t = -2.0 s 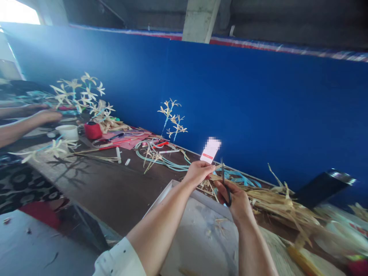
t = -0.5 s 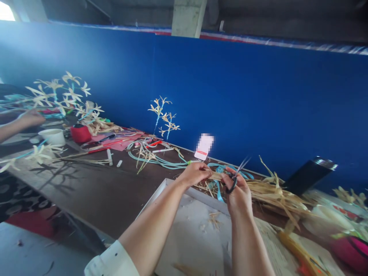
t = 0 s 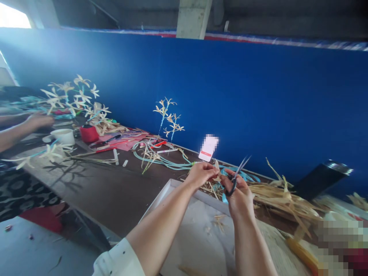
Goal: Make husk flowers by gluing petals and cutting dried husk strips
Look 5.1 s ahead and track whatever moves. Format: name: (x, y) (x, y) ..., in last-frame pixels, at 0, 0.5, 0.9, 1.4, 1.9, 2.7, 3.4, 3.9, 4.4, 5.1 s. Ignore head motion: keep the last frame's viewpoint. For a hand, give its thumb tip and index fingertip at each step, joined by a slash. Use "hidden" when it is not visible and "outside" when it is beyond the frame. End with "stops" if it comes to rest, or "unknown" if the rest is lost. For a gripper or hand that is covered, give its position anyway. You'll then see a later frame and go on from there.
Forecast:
black-handled scissors: (236, 176) (215, 180) (215, 180) (215, 181) stops
dried husk strip: (217, 171) (207, 159) (207, 158) (208, 159) (208, 158) (208, 160) (210, 163) stops
left hand: (220, 170)/(218, 172) (209, 158)/(208, 162) (208, 158)/(208, 161) (209, 159)/(209, 162) (209, 158)/(209, 162) (210, 159)/(209, 163) (213, 164)/(211, 167) stops
right hand: (222, 176)/(226, 169) (210, 181)/(207, 178) (209, 182)/(206, 178) (207, 184)/(205, 179) (208, 185)/(206, 181) (208, 188)/(208, 183) (210, 187)/(208, 183) (210, 188)/(209, 183) (210, 184)/(208, 180) (210, 183)/(207, 182)

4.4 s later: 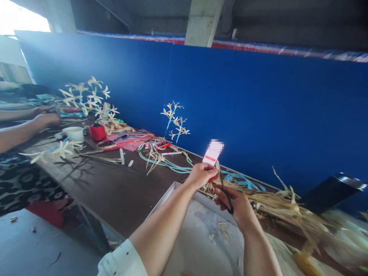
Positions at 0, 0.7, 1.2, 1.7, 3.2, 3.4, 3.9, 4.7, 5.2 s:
black-handled scissors: (223, 189) (223, 188) (224, 188) (225, 187) (247, 186) (247, 186) (245, 184) (230, 184) (223, 187)
dried husk strip: (217, 168) (217, 168) (218, 169) (220, 172) (226, 185) (227, 186) (225, 183) (220, 171) (218, 167)
left hand: (220, 170)/(218, 172) (221, 171)/(218, 173) (219, 171)/(218, 172) (219, 173)/(220, 173) (225, 183)/(225, 182) (225, 185)/(226, 184) (226, 178)/(225, 179) (222, 171)/(222, 172) (218, 168)/(218, 168)
right hand: (216, 190)/(213, 186) (216, 189)/(212, 188) (216, 190)/(213, 188) (219, 188)/(215, 187) (234, 183)/(239, 175) (235, 184)/(238, 176) (232, 184)/(235, 176) (224, 185)/(221, 180) (217, 190)/(213, 185)

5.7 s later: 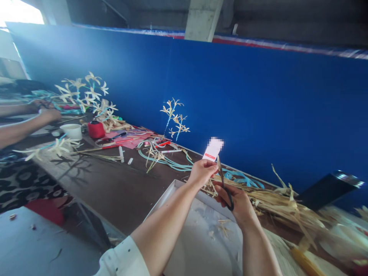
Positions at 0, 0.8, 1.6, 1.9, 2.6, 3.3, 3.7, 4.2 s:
black-handled scissors: (223, 186) (223, 186) (222, 184) (222, 185) (243, 182) (243, 183) (240, 182) (238, 183)
dried husk strip: (218, 165) (218, 166) (217, 166) (217, 166) (222, 176) (224, 177) (222, 177) (220, 174)
left hand: (219, 166)/(218, 167) (220, 166)/(218, 167) (218, 165)/(217, 167) (219, 164)/(217, 167) (224, 172)/(223, 172) (227, 175)/(225, 176) (224, 171)/(223, 174) (220, 168)/(219, 170)
right hand: (216, 187)/(213, 183) (214, 188)/(213, 183) (215, 188)/(212, 183) (215, 187)/(212, 184) (230, 179)/(233, 172) (230, 181)/(233, 173) (227, 181)/(230, 173) (225, 182)/(230, 171)

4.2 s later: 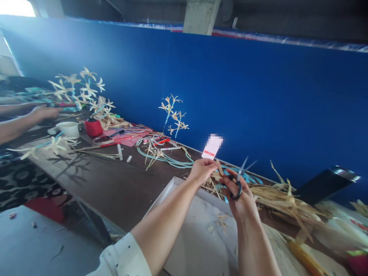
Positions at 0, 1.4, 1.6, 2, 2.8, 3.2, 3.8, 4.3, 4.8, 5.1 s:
black-handled scissors: (237, 179) (248, 179) (251, 180) (245, 180) (233, 177) (221, 181) (220, 181) (220, 181) (226, 179) (231, 179)
dried husk strip: (219, 170) (225, 178) (228, 178) (227, 179) (216, 160) stops
left hand: (220, 164)/(218, 167) (224, 170)/(222, 172) (226, 175)/(224, 177) (228, 179)/(226, 178) (218, 156)/(218, 161) (215, 158)/(216, 163) (215, 161)/(216, 165) (217, 161)/(216, 166) (216, 162)/(216, 167) (216, 159)/(217, 161)
right hand: (225, 178)/(229, 168) (236, 175)/(239, 171) (238, 176)/(242, 171) (232, 178)/(236, 171) (222, 178)/(223, 170) (212, 183)/(212, 176) (211, 183)/(211, 177) (212, 182)/(211, 178) (218, 179)/(217, 175) (223, 177)/(221, 176)

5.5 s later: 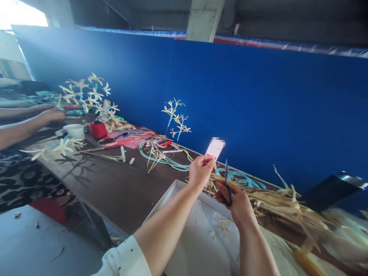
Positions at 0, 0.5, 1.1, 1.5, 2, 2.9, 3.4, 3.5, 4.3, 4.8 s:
black-handled scissors: (226, 184) (220, 186) (218, 186) (219, 186) (227, 182) (224, 182) (225, 182) (225, 182) (226, 183) (254, 186)
dried husk strip: (213, 163) (214, 164) (214, 164) (214, 164) (214, 163) (219, 167) (221, 173) (220, 172) (221, 174) (229, 183)
left hand: (215, 161)/(215, 163) (213, 160)/(213, 162) (212, 160)/(213, 163) (212, 159)/(213, 162) (213, 158)/(212, 160) (220, 163)/(217, 164) (222, 169)/(222, 169) (223, 169)/(222, 170) (223, 169)/(221, 171) (226, 172)/(224, 174)
right hand: (219, 184)/(216, 181) (211, 188)/(209, 182) (210, 186)/(210, 182) (210, 186)/(209, 183) (218, 182)/(217, 180) (218, 182)/(214, 178) (218, 182)/(215, 178) (218, 182)/(215, 179) (217, 183)/(215, 179) (245, 180)/(242, 179)

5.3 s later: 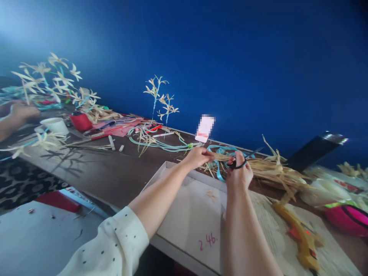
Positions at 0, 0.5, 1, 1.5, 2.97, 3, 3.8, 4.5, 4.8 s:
black-handled scissors: (244, 161) (256, 164) (254, 163) (250, 162) (243, 157) (243, 157) (242, 157) (239, 157) (231, 156)
dried husk strip: (221, 157) (224, 159) (222, 158) (219, 158) (218, 152) stops
left hand: (215, 158)/(214, 158) (211, 188)/(214, 189) (204, 185)/(209, 185) (194, 167)/(194, 168) (191, 156)/(192, 157) (191, 156)/(192, 157) (195, 159)/(196, 160) (202, 155)/(201, 156) (210, 154)/(210, 151)
right hand: (239, 151)/(236, 156) (255, 154)/(249, 153) (251, 153)/(246, 152) (244, 152)/(241, 154) (236, 151)/(234, 153) (236, 151)/(234, 153) (236, 152)/(234, 153) (231, 152)/(230, 154) (221, 153)/(225, 150)

